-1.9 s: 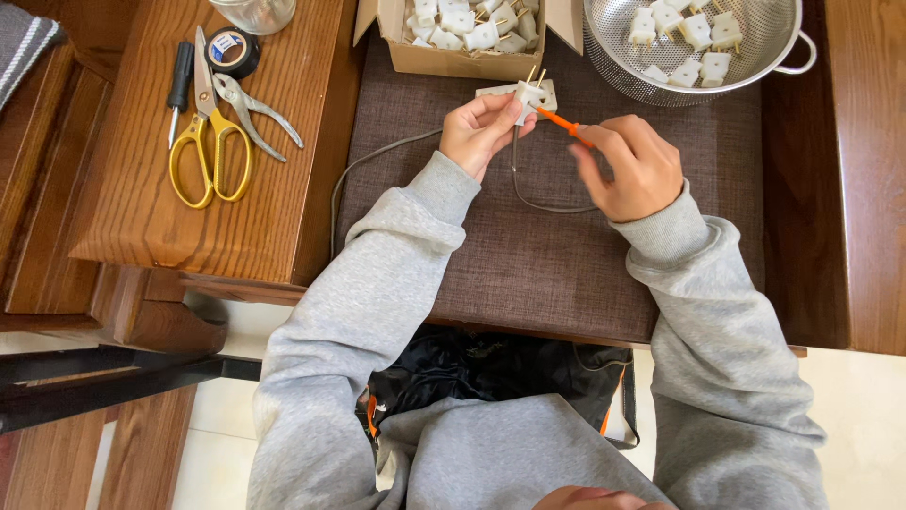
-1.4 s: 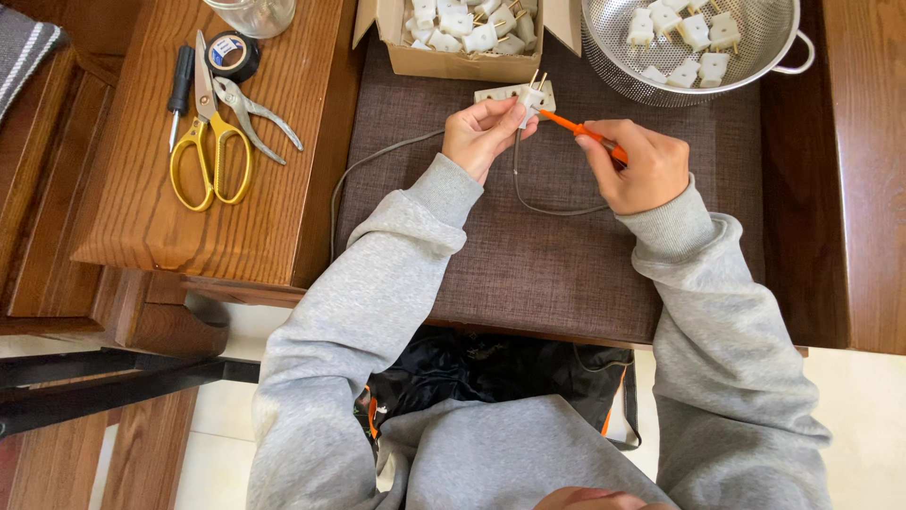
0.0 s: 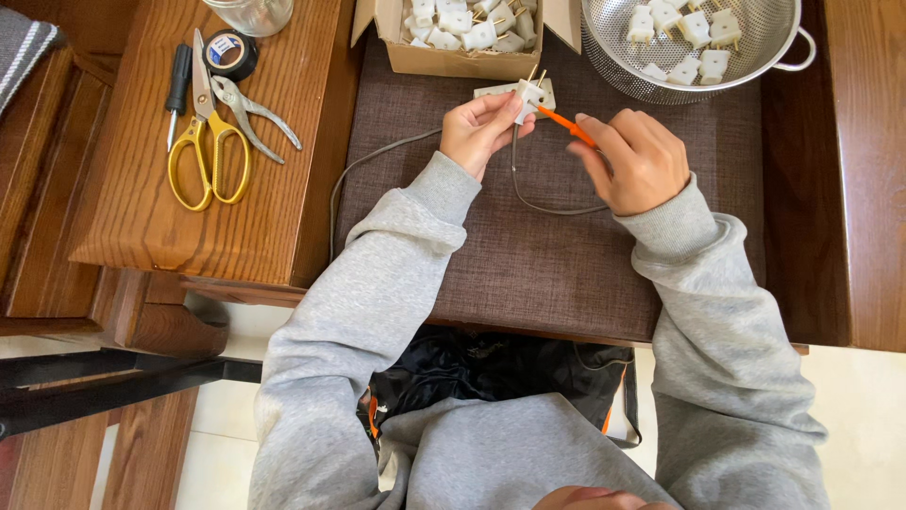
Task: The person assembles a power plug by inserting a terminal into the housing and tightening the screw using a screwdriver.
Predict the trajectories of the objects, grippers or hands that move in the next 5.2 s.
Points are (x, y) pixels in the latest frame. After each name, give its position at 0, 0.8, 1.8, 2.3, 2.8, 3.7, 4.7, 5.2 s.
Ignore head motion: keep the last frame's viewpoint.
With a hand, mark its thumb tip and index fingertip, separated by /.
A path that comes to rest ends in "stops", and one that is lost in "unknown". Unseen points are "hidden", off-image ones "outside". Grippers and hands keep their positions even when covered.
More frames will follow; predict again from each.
white two-pin plug: (528, 96) (532, 96) (526, 85) (519, 96) (547, 134) (547, 124) (535, 101) (522, 88)
orange screwdriver: (573, 127) (591, 123) (601, 111) (596, 98) stops
gray power cord: (548, 211) (551, 212) (556, 205) (561, 207) (559, 205) (727, 179) (705, 175) (637, 87)
left hand: (520, 103)/(525, 96) (525, 110)/(527, 100) (525, 104)/(521, 87) (531, 116)/(529, 75) (555, 150)/(551, 115) (542, 126)/(538, 111) (539, 117)/(539, 81) (525, 100)/(523, 72)
right hand: (571, 139)/(582, 119) (592, 124)/(589, 123) (607, 112)/(598, 107) (603, 128)/(611, 90) (552, 160)/(562, 124) (544, 157)/(568, 112) (588, 121)/(592, 94) (655, 92)/(602, 84)

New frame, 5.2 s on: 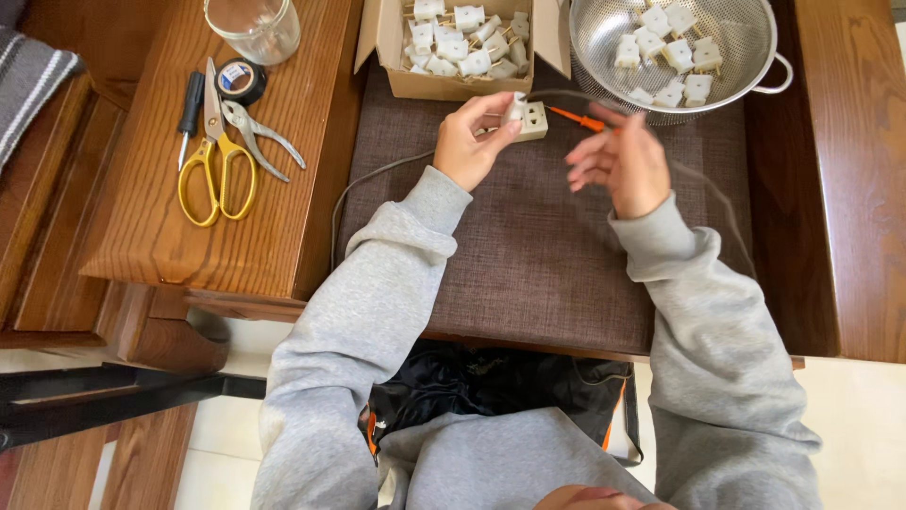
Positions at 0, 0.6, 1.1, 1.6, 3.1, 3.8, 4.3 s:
white two-pin plug: (515, 111) (532, 92) (538, 98) (537, 104) (544, 110) stops
cream power strip: (527, 123) (527, 123) (527, 123) (527, 123) (500, 134) stops
gray power cord: (623, 109) (637, 69) (637, 76) (630, 118) (627, 135) stops
left hand: (518, 122)/(515, 96) (535, 109)/(533, 80) (540, 116)/(536, 85) (539, 123)/(532, 93) (506, 149)/(495, 117) stops
right hand: (639, 113)/(591, 107) (630, 59)/(587, 100) (636, 70)/(593, 86) (561, 131)/(554, 120) (559, 151)/(568, 117) stops

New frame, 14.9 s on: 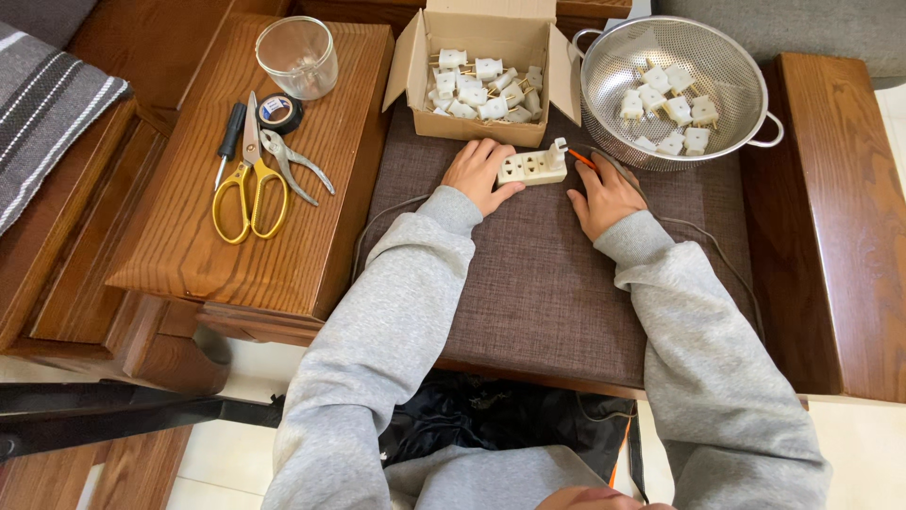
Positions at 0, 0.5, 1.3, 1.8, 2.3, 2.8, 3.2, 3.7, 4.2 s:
gray power cord: (634, 178) (634, 178) (634, 178) (634, 178) (634, 178) (634, 178) (639, 189) (639, 198) (658, 226)
right hand: (569, 191)/(578, 159) (569, 191)/(577, 160) (568, 192)/(578, 161) (569, 191)/(578, 160) (569, 192)/(578, 160) (554, 174)/(578, 173) (543, 156)/(569, 162) (549, 154)/(570, 159) (557, 150)/(560, 175)

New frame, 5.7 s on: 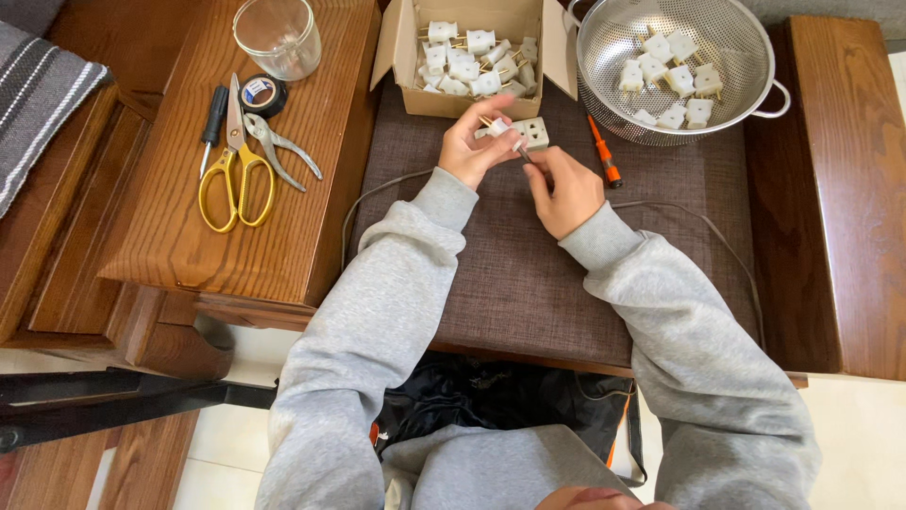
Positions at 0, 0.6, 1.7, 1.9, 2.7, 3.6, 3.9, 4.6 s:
white two-pin plug: (500, 127) (509, 123) (512, 116) (512, 115) (517, 121) stops
orange screwdriver: (603, 150) (593, 139) (555, 145) (553, 145) (568, 148) (570, 147) (568, 143) (576, 140)
gray power cord: (630, 204) (557, 204) (554, 203) (555, 204) (560, 212) stops
left hand: (516, 131)/(513, 99) (506, 120)/(511, 89) (517, 136)/(514, 110) (518, 137)/(511, 111) (516, 139)/(515, 118) (516, 137)/(517, 118) (519, 137)/(517, 118) (521, 136)/(524, 121)
right hand: (531, 167)/(531, 161) (587, 157)/(614, 156) (581, 147)/(570, 138) (576, 151)/(569, 135) (577, 145)/(579, 140) (598, 136)/(605, 162) (588, 139)/(591, 142) (593, 138)/(591, 130)

